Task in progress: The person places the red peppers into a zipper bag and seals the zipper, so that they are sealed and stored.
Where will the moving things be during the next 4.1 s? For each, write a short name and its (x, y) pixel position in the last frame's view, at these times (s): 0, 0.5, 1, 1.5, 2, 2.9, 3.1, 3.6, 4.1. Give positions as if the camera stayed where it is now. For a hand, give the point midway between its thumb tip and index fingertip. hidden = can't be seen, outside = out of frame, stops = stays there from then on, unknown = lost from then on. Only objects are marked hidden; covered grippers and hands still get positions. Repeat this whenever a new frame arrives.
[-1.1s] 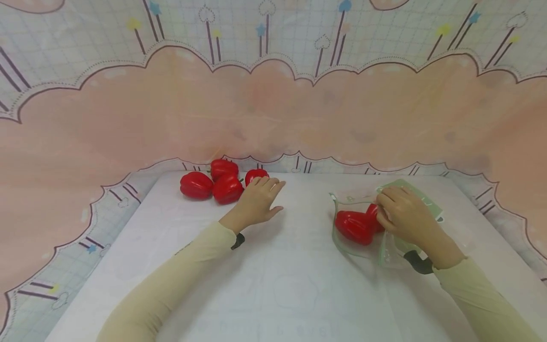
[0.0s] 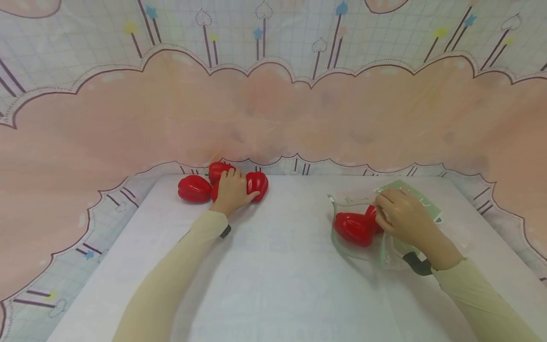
red bell pepper: (257, 185) (261, 185) (266, 185) (268, 184) (270, 184) (273, 188) (275, 192) (287, 204) (308, 216)
left hand: (244, 187) (249, 187) (256, 186) (258, 185) (261, 183) (262, 190) (263, 195) (276, 205) (297, 217)

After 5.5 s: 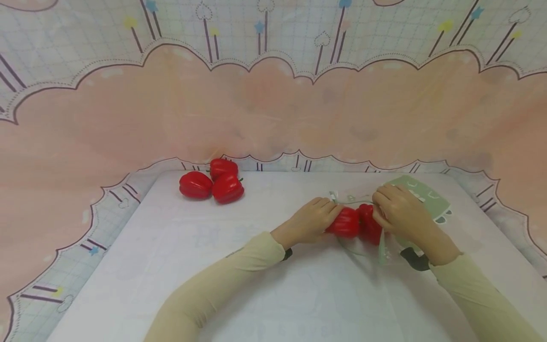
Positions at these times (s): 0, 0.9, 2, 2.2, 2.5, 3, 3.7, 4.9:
red bell pepper: (344, 221) (353, 217) (361, 227) stops
red bell pepper: (371, 223) (375, 223) (381, 228) stops
left hand: (333, 219) (337, 214) (345, 218) (342, 217) (339, 216) (328, 214) (292, 210) (225, 190)

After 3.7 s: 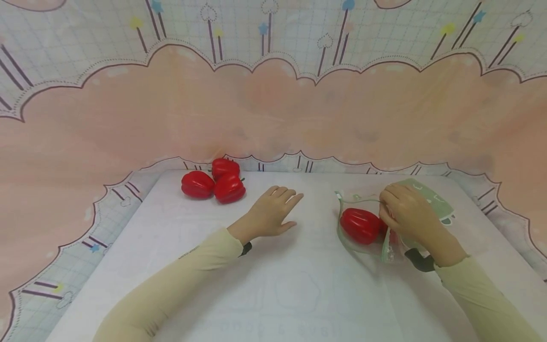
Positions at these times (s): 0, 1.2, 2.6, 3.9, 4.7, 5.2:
red bell pepper: (230, 188) (230, 188) (232, 188) (238, 187) (244, 189) (259, 193)
left hand: (294, 210) (227, 190) (219, 189) (227, 190) (234, 190) (248, 196)

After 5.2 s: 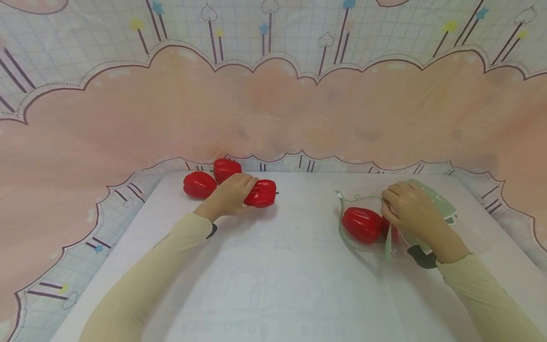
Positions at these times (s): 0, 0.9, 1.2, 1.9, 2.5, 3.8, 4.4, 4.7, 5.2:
red bell pepper: (362, 224) (362, 224) (365, 224) (368, 222) (372, 217) (378, 210) (378, 208) stops
red bell pepper: (261, 193) (315, 217) (332, 226) (341, 224) (351, 220) (360, 215) (361, 217) (364, 220) (366, 220)
left hand: (250, 196) (304, 218) (321, 228) (329, 227) (341, 219) (346, 216) stops

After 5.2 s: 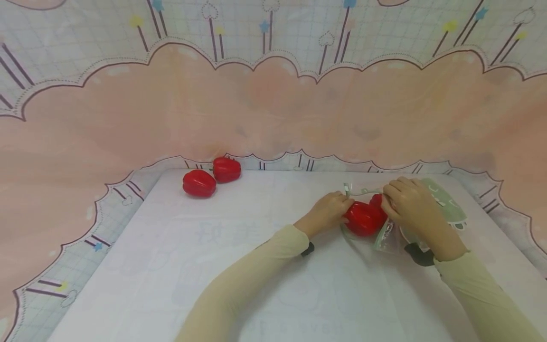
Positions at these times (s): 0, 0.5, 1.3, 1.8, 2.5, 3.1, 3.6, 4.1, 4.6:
left hand: (345, 212) (343, 209) (315, 207) (270, 195) (215, 184) (191, 182) stops

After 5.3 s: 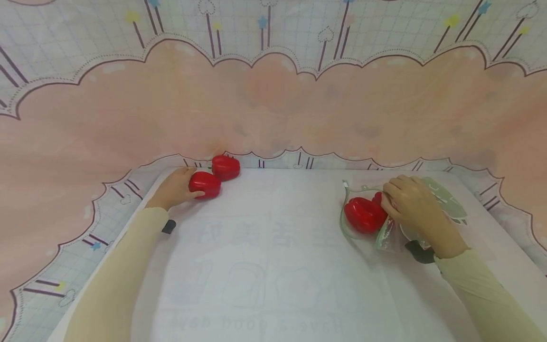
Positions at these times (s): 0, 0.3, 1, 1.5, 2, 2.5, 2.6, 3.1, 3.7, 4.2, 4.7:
red bell pepper: (204, 185) (205, 185) (210, 188) (212, 190) (216, 190) (241, 188) (247, 189) (276, 200) (319, 213) (336, 218) (343, 214)
left hand: (194, 182) (195, 185) (198, 188) (199, 191) (204, 192) (228, 190) (233, 191) (262, 201) (304, 213) (323, 218) (332, 215)

